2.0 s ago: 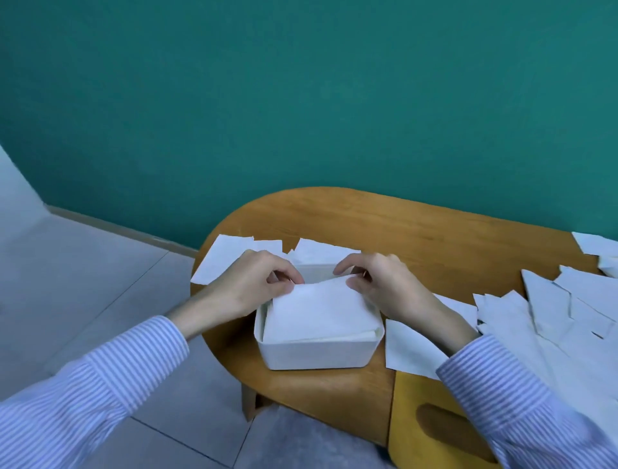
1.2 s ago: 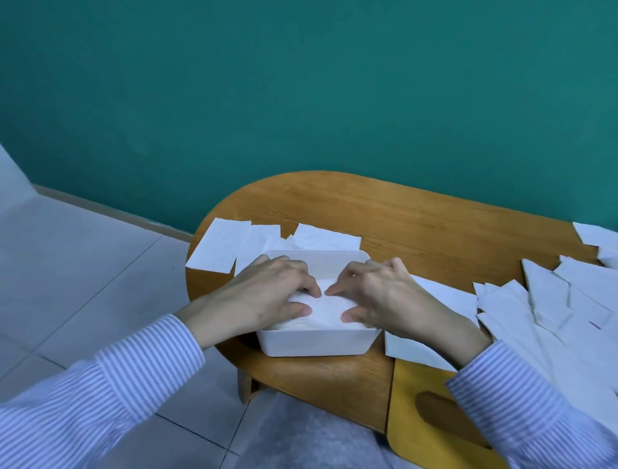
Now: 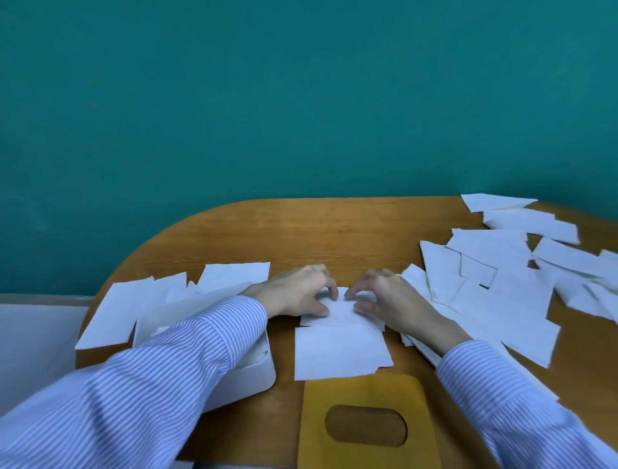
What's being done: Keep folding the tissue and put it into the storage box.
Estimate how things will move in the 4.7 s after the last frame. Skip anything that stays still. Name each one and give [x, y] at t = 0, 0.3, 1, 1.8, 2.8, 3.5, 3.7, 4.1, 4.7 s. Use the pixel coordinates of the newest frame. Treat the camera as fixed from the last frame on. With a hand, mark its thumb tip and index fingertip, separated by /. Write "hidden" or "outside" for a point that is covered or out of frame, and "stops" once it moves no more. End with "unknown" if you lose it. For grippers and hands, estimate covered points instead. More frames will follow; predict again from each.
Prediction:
folded white tissue: [342, 309] [342, 312] [338, 296] [201, 326] [200, 356] [189, 345] stops
left hand: [330, 309]/[336, 296] [329, 308]/[335, 299] [326, 280]/[339, 280] [180, 306]/[191, 296] [195, 349]/[208, 330] [311, 326]/[319, 307] [330, 331]/[335, 318] [332, 337]/[343, 327] [327, 336]/[342, 335]
right hand: [355, 304]/[345, 295] [355, 309]/[348, 301] [361, 277]/[348, 284] [239, 291]/[218, 294] [220, 345]/[207, 332] [327, 314]/[314, 312] [356, 323]/[345, 319] [362, 337]/[348, 329] [372, 337]/[357, 340]

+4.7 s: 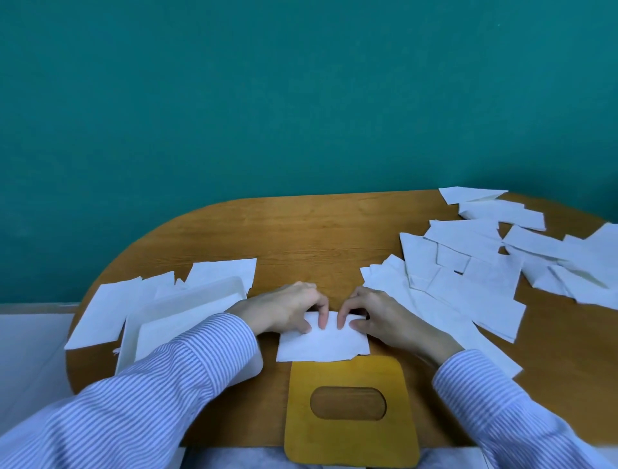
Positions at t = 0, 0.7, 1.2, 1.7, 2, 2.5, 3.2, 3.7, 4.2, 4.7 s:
folded white tissue: [323, 339] [290, 290] [215, 325] [222, 332] [230, 336] [177, 331] stops
left hand: [311, 324]/[325, 323] [248, 277]/[260, 264] [148, 324]/[158, 310] [178, 350]/[191, 313] [182, 349]/[198, 320] [244, 314]/[250, 275] [424, 346]/[429, 314] [436, 337]/[439, 330] [423, 325]/[426, 319] [424, 316]/[423, 314]
right hand: [353, 323]/[339, 326] [317, 261]/[295, 263] [221, 293]/[198, 302] [204, 346]/[189, 319] [209, 348]/[194, 321] [261, 321]/[247, 284] [446, 367]/[436, 333] [498, 375]/[460, 359] [455, 367]/[459, 337] [473, 351]/[472, 347]

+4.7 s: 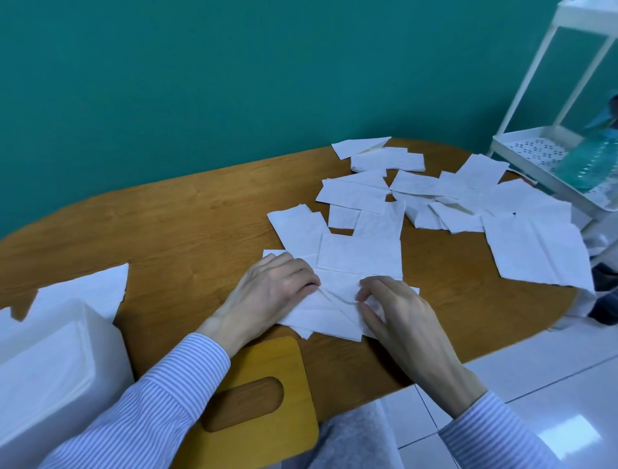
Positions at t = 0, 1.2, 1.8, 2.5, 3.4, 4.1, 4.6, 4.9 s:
folded white tissue: [340, 295] [359, 328] [354, 327] [235, 309] [29, 380] [66, 384] [19, 392] [19, 392]
left hand: [314, 284]/[315, 282] [336, 321]/[336, 318] [335, 295]/[349, 298] [185, 286]/[204, 273] outside outside/[21, 379] [129, 345]/[143, 305] [283, 316]/[287, 286]
right hand: [364, 306]/[362, 304] [397, 314]/[379, 304] [386, 302]/[372, 305] [285, 253]/[258, 267] [37, 332]/[3, 349] [42, 407]/[20, 382] [171, 329]/[163, 307] [317, 329]/[308, 312]

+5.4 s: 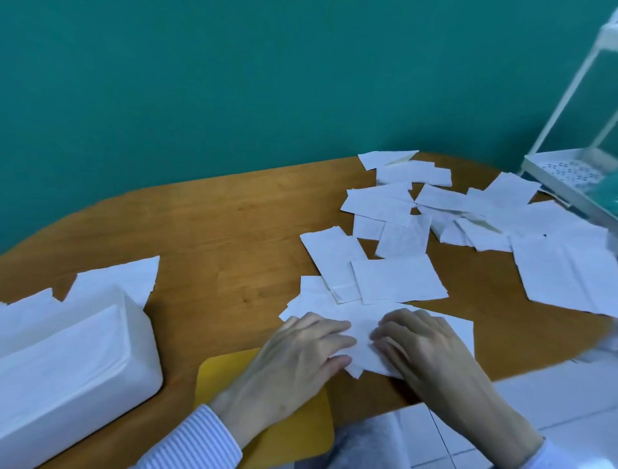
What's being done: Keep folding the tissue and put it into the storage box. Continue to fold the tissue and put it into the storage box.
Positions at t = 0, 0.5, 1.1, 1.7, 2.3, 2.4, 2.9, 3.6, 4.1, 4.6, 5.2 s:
folded white tissue: [399, 278] [399, 278] [387, 287] [397, 274] [163, 314] [99, 340] [18, 373] [47, 380] [39, 370] stops
left hand: [350, 353]/[358, 336] [358, 293]/[359, 285] [368, 279]/[381, 271] [362, 259]/[377, 254] [120, 299]/[134, 279] [52, 325]/[60, 302] outside [41, 390]/[72, 346] [76, 351]/[91, 304] [300, 332]/[306, 296] [312, 313]/[317, 306]
right hand: [382, 339]/[376, 344] [395, 302]/[385, 290] [397, 284]/[383, 275] [417, 255]/[400, 257] [206, 275]/[189, 272] [155, 292]/[135, 289] [85, 319]/[56, 323] [98, 370]/[63, 353] [96, 358]/[79, 330] [338, 333]/[324, 304] [365, 314]/[351, 309]

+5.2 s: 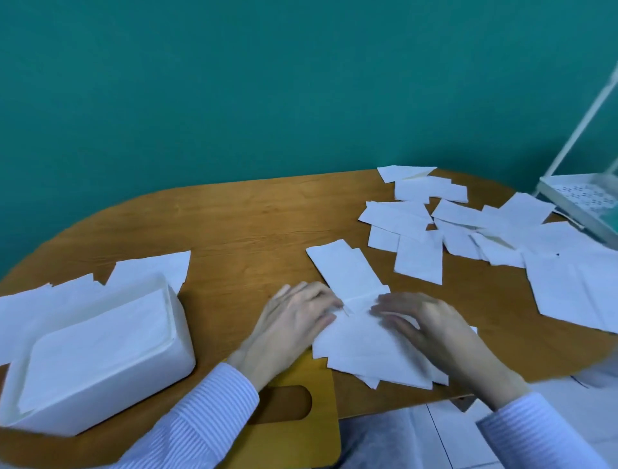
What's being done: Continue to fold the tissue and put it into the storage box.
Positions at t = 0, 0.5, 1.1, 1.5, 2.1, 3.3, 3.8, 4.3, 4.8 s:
folded white tissue: [347, 273] [348, 268] [363, 281] [372, 293] [359, 282] [369, 286] [307, 259] [131, 324] [125, 331]
left hand: [335, 310]/[340, 305] [329, 281]/[333, 279] [334, 290]/[336, 287] [342, 308]/[349, 300] [350, 242]/[357, 242] [355, 260]/[359, 254] [270, 228]/[278, 231] [56, 307]/[69, 305] [67, 345]/[78, 312]
right hand: [385, 315]/[371, 310] [352, 299]/[361, 283] [383, 301]/[383, 308] [407, 322]/[400, 321] [400, 267]/[399, 272] [393, 271]/[396, 265] [334, 231]/[334, 233] [144, 279]/[129, 294] [123, 316]/[108, 305]

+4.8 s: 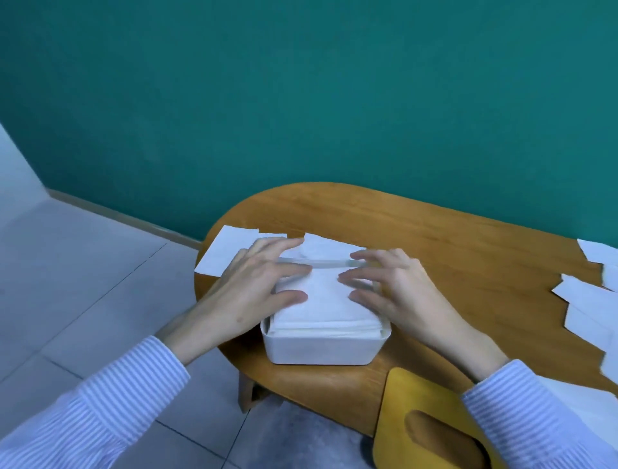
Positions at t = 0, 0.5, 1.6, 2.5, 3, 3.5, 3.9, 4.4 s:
folded white tissue: [324, 299] [328, 313] [288, 291] stops
folded white tissue: [579, 404] [579, 404] [579, 404] [583, 418] outside outside [603, 465] outside
left hand: [306, 294]/[313, 270] [316, 315]/[330, 291] [577, 435]/[580, 405] [544, 370]/[537, 373] outside/[614, 341] [581, 403]/[584, 414] [576, 405]/[562, 405] [590, 413]/[582, 410]
right hand: [351, 291]/[338, 276] [340, 326]/[325, 298] outside/[601, 432] [609, 408]/[610, 408] outside outside outside outside

